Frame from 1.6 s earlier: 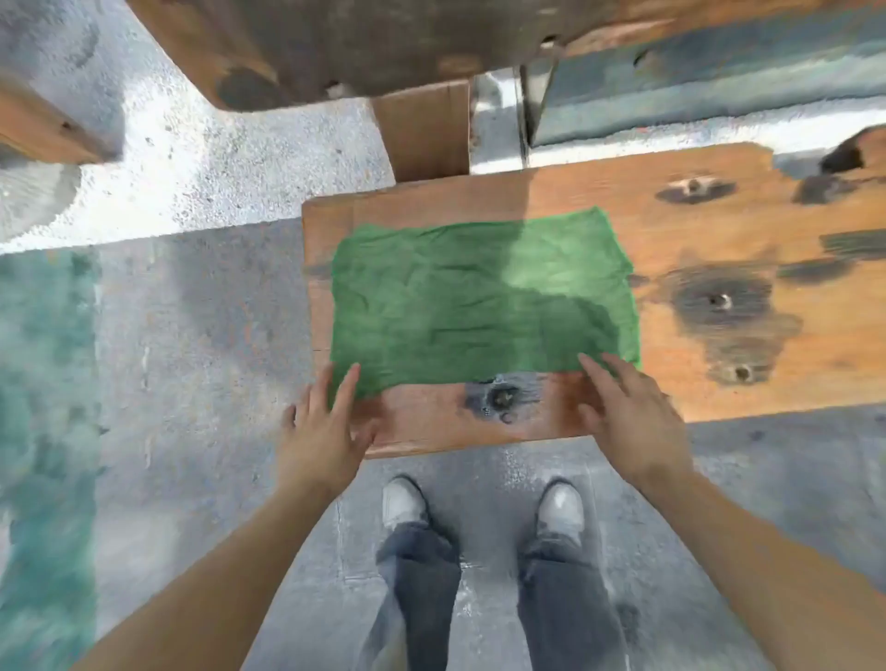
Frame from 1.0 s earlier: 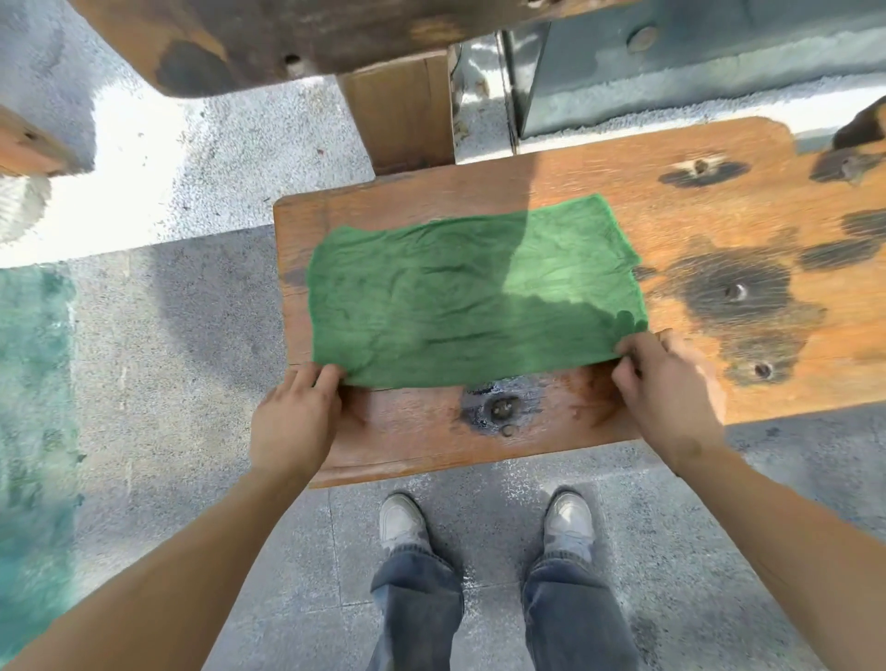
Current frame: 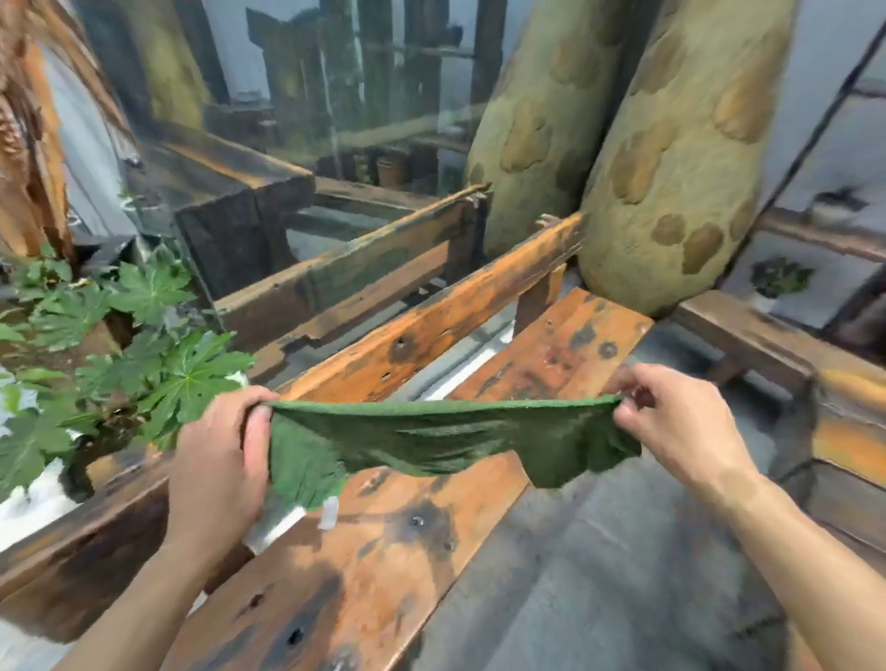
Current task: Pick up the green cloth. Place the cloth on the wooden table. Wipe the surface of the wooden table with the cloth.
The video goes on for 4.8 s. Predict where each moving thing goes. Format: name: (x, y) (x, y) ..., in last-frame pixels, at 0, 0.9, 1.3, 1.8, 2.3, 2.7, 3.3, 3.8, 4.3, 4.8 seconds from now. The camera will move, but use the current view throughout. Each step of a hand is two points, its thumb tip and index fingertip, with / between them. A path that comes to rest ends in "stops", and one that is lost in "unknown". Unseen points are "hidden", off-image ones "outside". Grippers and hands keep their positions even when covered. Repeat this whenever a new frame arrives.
green cloth: (450, 436) outside outside outside outside outside outside outside outside outside
left hand: (260, 412)/(275, 401) outside outside outside outside outside outside outside outside outside

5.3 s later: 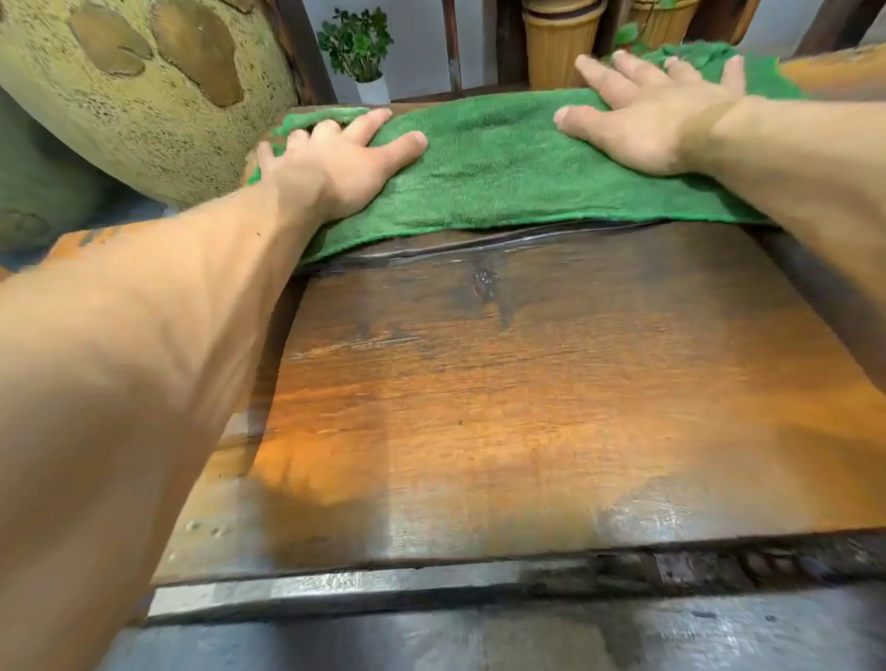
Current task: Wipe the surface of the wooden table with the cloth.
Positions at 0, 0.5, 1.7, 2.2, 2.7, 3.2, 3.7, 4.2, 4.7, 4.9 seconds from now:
green cloth: (498, 159) (498, 155) (645, 625) hidden hidden hidden hidden hidden hidden hidden
left hand: (424, 136)/(385, 110) (433, 131)/(412, 111) outside/(457, 490) unknown
right hand: (556, 117)/(582, 65) (549, 106)/(557, 94) outside/(723, 444) unknown

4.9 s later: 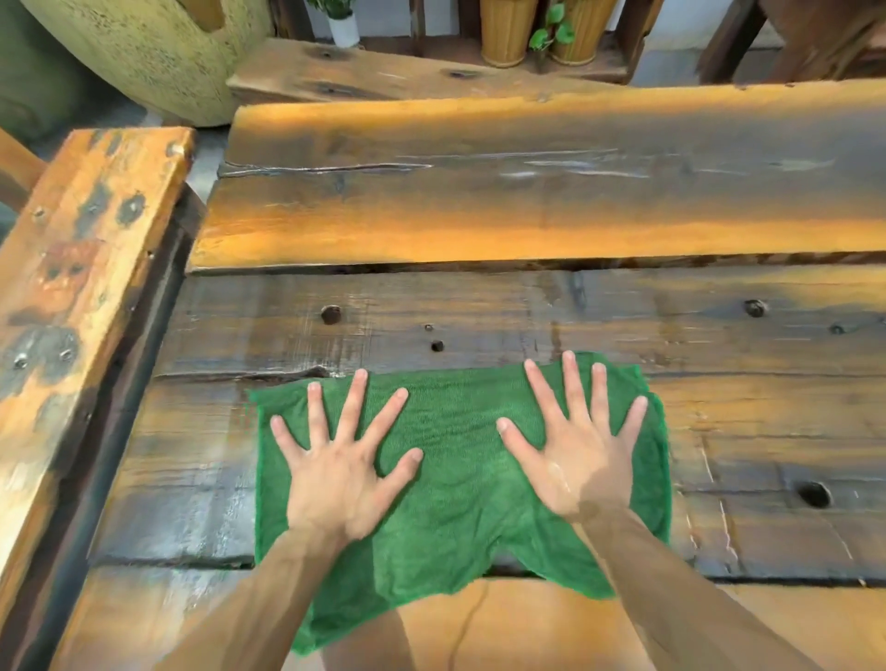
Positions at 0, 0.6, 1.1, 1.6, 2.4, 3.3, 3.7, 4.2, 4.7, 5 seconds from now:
green cloth: (460, 477) (467, 307) (471, 194) (477, 121) (482, 206) (501, 458) (511, 630) outside outside outside
left hand: (417, 450)/(399, 391) (431, 269)/(418, 228) (436, 159)/(425, 133) (447, 105)/(430, 87) (451, 173)/(433, 138) (460, 445)/(431, 381) (461, 623)/(431, 534) outside outside outside
right hand: (505, 418)/(537, 360) (503, 248)/(530, 213) (496, 140)/(521, 115) (496, 95)/(516, 104) (513, 171)/(535, 135) (543, 438)/(574, 375) (563, 610)/(605, 524) outside outside outside

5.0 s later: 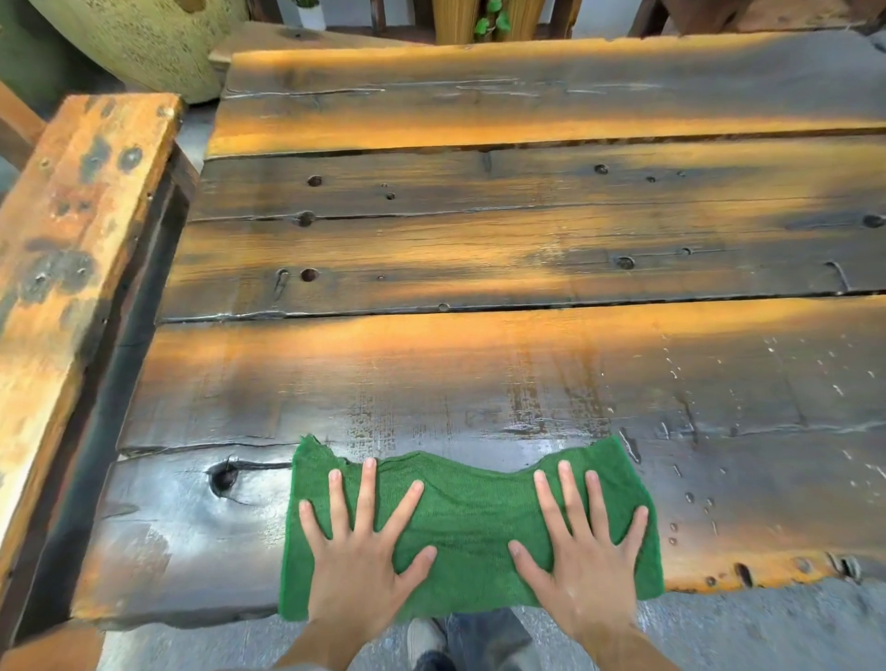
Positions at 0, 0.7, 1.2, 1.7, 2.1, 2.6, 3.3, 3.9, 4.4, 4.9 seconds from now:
green cloth: (471, 535) (490, 455) (504, 322) (503, 228) (499, 185) (494, 125) (491, 65) (502, 91) (521, 142) (540, 219)
left hand: (431, 545)/(413, 486) (451, 428)/(431, 380) (466, 306)/(442, 272) (472, 208)/(450, 178) (471, 155)/(453, 131) (469, 95)/(454, 76) (470, 40)/(446, 35) (479, 78)/(463, 62) (502, 145)/(485, 119) (521, 229)/(498, 194)
right hand: (516, 539)/(543, 479) (531, 418)/(556, 377) (536, 282)/(562, 242) (528, 186)/(547, 156) (525, 139)/(540, 115) (516, 82)/(528, 64) (509, 39)/(520, 30) (523, 73)/(532, 59) (544, 134)/(554, 112) (566, 221)/(576, 189)

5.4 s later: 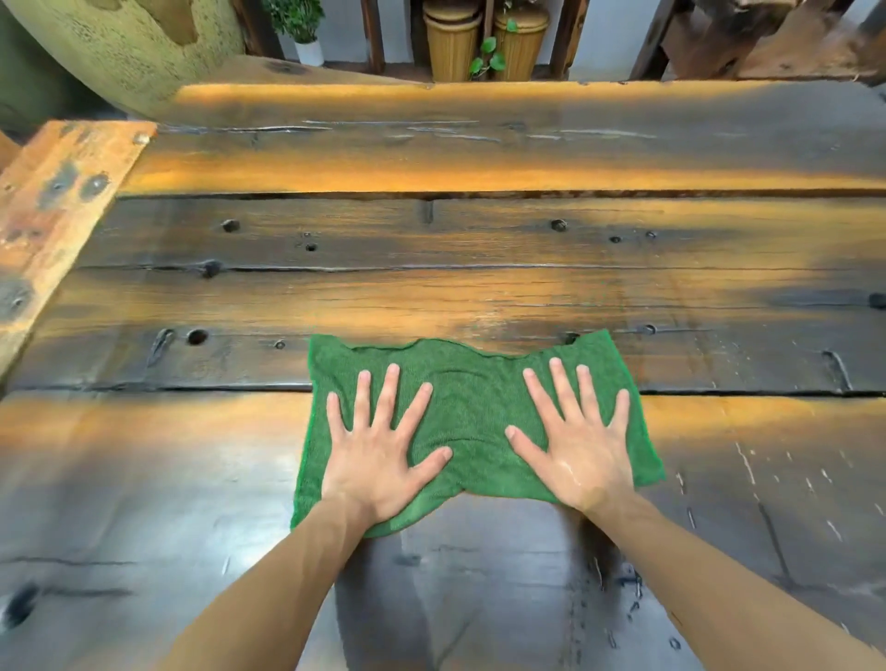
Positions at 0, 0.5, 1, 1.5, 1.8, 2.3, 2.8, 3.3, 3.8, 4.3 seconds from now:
green cloth: (473, 422) (465, 631) outside outside (538, 598) (545, 436) (549, 308) (538, 235) (528, 165) (531, 111)
left hand: (447, 444)/(423, 378) outside/(402, 581) outside outside/(458, 619) (501, 634)/(471, 535) (513, 439)/(491, 383) (512, 304)/(499, 266) (508, 208)/(494, 177) (505, 142)/(493, 120) (511, 91)/(498, 79)
right hand: (512, 427)/(532, 368) (517, 646)/(539, 557) outside/(591, 658) outside/(615, 586) (597, 578)/(618, 506) (592, 391)/(612, 345) (579, 271)/(599, 230) (563, 193)/(579, 164) (547, 128)/(562, 108) (544, 92)/(560, 75)

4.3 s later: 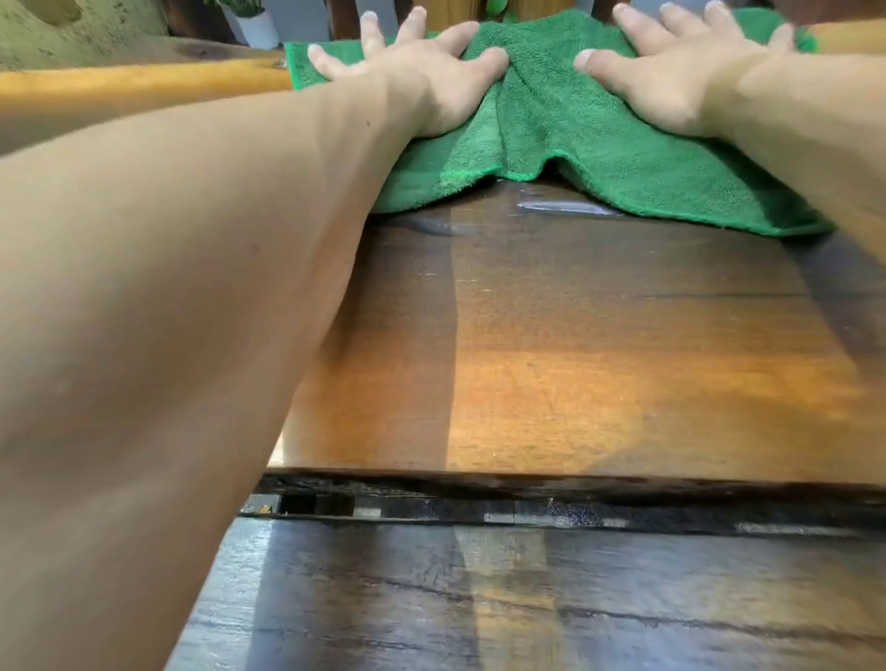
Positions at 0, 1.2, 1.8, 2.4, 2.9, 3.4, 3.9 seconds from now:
green cloth: (547, 111) (671, 395) hidden hidden hidden hidden hidden
left hand: (489, 60)/(462, 34) (693, 436)/(657, 290) unknown
right hand: (579, 59)/(623, 14) (700, 380)/(737, 251) unknown

